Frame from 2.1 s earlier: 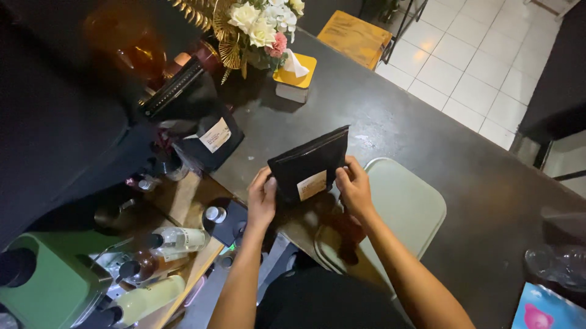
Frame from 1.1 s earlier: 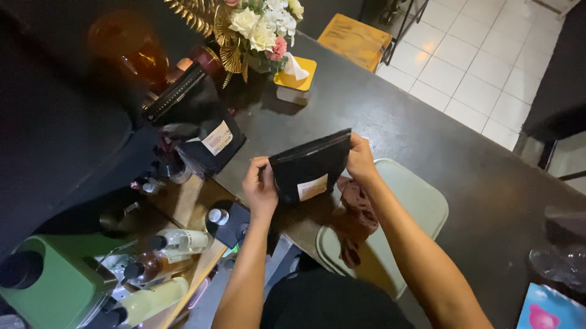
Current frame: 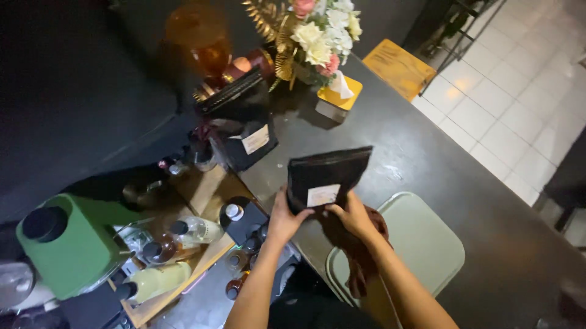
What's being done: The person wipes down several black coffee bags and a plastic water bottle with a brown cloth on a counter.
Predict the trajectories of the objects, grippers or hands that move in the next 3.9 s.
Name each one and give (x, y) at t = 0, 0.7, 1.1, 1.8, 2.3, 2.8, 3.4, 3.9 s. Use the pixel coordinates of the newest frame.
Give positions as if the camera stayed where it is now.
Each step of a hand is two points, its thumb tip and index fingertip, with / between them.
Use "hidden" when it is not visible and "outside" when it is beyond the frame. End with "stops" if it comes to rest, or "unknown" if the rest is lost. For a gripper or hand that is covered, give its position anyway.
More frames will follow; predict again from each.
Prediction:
black coffee bag with white label: (326, 179) (287, 153) (285, 149) (274, 145) stops
clear plastic bottle with black cap: (199, 229) (199, 229) (199, 229) (199, 229) (199, 229) (212, 236) (330, 205) (357, 194)
brown cloth: (364, 247) (364, 247) (364, 247) (364, 247) (364, 247) (364, 247) (371, 245) (400, 220)
left hand: (312, 211)/(288, 183) (293, 190)/(256, 175) (293, 183)/(250, 171) (294, 216)/(276, 193) (214, 247)/(188, 241) (235, 241)/(195, 233) (343, 218)/(320, 192) (367, 213)/(344, 189)
right hand: (329, 206)/(335, 187) (303, 181)/(302, 157) (299, 174)/(296, 154) (280, 189)/(279, 182) (205, 231)/(196, 202) (210, 226)/(205, 211) (365, 250)/(376, 227) (415, 217)/(401, 215)

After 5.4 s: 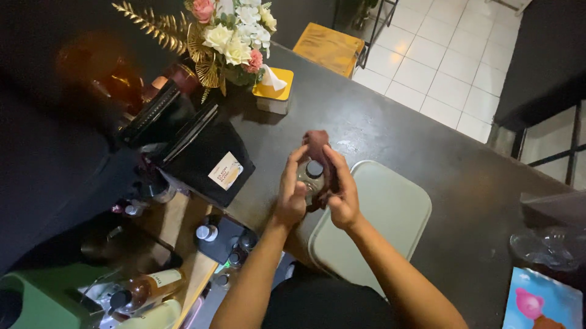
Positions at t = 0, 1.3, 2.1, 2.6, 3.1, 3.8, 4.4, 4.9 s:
clear plastic bottle with black cap: (309, 179) (303, 171) (302, 187) (291, 170) (296, 183) (304, 197) (312, 175) (312, 186)
brown cloth: (322, 166) (316, 164) (288, 141) (310, 202) (283, 143) (297, 181) (305, 205) (322, 154)
left hand: (299, 185)/(305, 146) (313, 191)/(314, 174) (306, 197)/(298, 176) (279, 184)/(296, 176) (288, 195)/(296, 182) (321, 213)/(312, 191) (313, 200)/(314, 184) (324, 208)/(305, 182)
right hand: (332, 199)/(326, 148) (296, 195)/(307, 163) (286, 168)/(290, 142) (294, 229)/(303, 198) (271, 161)/(275, 129) (272, 175)/(293, 184) (304, 229)/(307, 204) (330, 183)/(328, 144)

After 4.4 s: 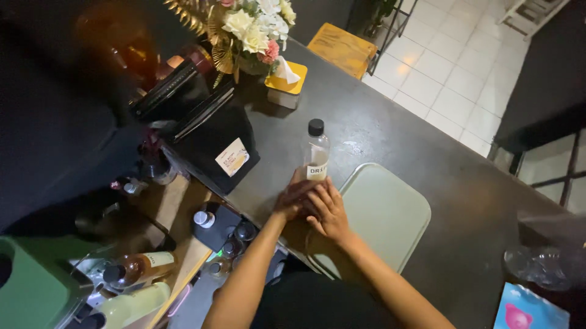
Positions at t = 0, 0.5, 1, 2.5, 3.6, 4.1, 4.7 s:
clear plastic bottle with black cap: (316, 164) (316, 174) (323, 176) (315, 163) (312, 169) (315, 171) (319, 173)
brown cloth: (307, 194) (331, 143) (329, 199) (337, 155) (325, 228) (328, 178) (323, 160)
left hand: (316, 189)/(318, 173) (327, 196)/(309, 170) (324, 193)/(309, 161) (319, 186)/(313, 169) (311, 206)/(299, 205) (295, 141)/(287, 123) (324, 169)/(316, 144)
right hand: (306, 216)/(310, 192) (339, 169)/(339, 131) (346, 190)/(332, 166) (317, 177)/(332, 153) (339, 228)/(330, 211) (355, 158)/(358, 145) (327, 166)/(328, 138)

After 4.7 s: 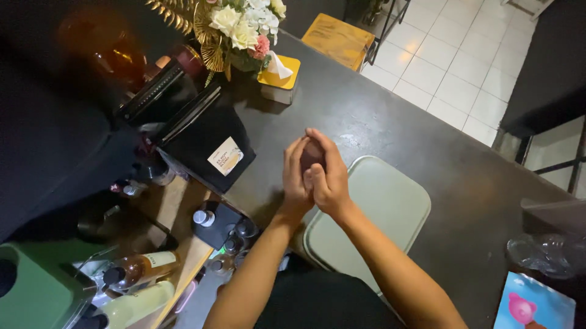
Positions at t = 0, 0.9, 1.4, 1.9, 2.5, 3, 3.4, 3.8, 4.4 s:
clear plastic bottle with black cap: (309, 170) (308, 174) (308, 179) (325, 179) (302, 156) (311, 162) (316, 166) (303, 164) (298, 158)
brown cloth: (312, 157) (311, 162) (310, 169) (363, 162) (301, 184) (311, 182) (315, 146) (313, 164) (295, 155)
left hand: (314, 166)/(306, 141) (308, 163)/(317, 152) (316, 186)/(314, 167) (319, 194)/(315, 173) (290, 169)/(308, 166) (301, 179)/(315, 172) (295, 167)/(316, 170) (288, 171)/(311, 168) (284, 173)/(303, 165)
right hand: (315, 163)/(316, 134) (301, 174)/(324, 141) (313, 178)/(329, 144) (380, 147)/(365, 141) (304, 190)/(293, 179) (305, 207)/(295, 185) (311, 167)/(299, 149) (310, 173)/(316, 144) (285, 184)/(288, 150)

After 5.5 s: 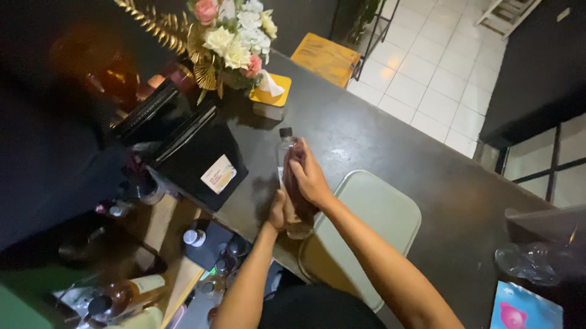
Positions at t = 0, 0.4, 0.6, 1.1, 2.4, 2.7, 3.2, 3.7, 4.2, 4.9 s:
clear plastic bottle with black cap: (292, 186) (282, 178) (280, 174) (293, 171) (299, 163) (290, 156) (307, 150) (292, 182) (306, 188) (300, 190)
brown cloth: (298, 183) (286, 188) (294, 204) (298, 201) (312, 208) (312, 197) (309, 175) (288, 184) (304, 195) (301, 207)
left hand: (280, 191)/(298, 183) (274, 187)/(291, 183) (271, 181)/(291, 181) (281, 171)/(300, 175) (281, 155)/(317, 166) (278, 153)/(316, 164) (299, 175)/(306, 164) (300, 189)/(299, 175) (312, 206)/(301, 164) (311, 208)/(296, 182)
right hand: (293, 161)/(303, 137) (284, 200)/(287, 173) (286, 231)/(283, 206) (302, 219)/(292, 207) (326, 200)/(330, 182) (322, 192)/(318, 173) (313, 186)/(323, 147) (287, 182)/(292, 150) (290, 198)/(309, 164) (293, 207)/(299, 185)

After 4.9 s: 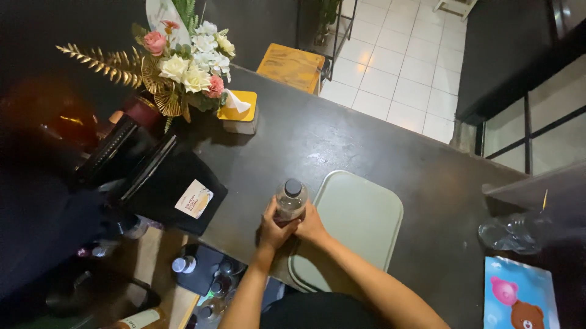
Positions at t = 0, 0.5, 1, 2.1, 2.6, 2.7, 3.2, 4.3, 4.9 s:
clear plastic bottle with black cap: (289, 204) (272, 190) (274, 181) (285, 187) (283, 196) (281, 196) (304, 200) (286, 206) (269, 173)
brown cloth: (293, 220) (292, 212) (298, 226) (318, 186) (285, 188) (282, 199) (304, 218) (312, 212) (305, 221)
left hand: (302, 220)/(285, 196) (278, 207)/(282, 190) (262, 181)/(294, 183) (300, 201)/(274, 184) (301, 203)/(294, 188) (295, 201)/(292, 189) (298, 218)/(294, 203) (297, 222)/(270, 207) (279, 198)/(297, 194)
right hand: (285, 222)/(289, 198) (281, 222)/(291, 190) (295, 237)/(306, 198) (330, 185)/(332, 163) (279, 204)/(283, 167) (276, 208)/(283, 172) (289, 225)/(294, 211) (294, 223)/(287, 203) (313, 224)/(325, 200)

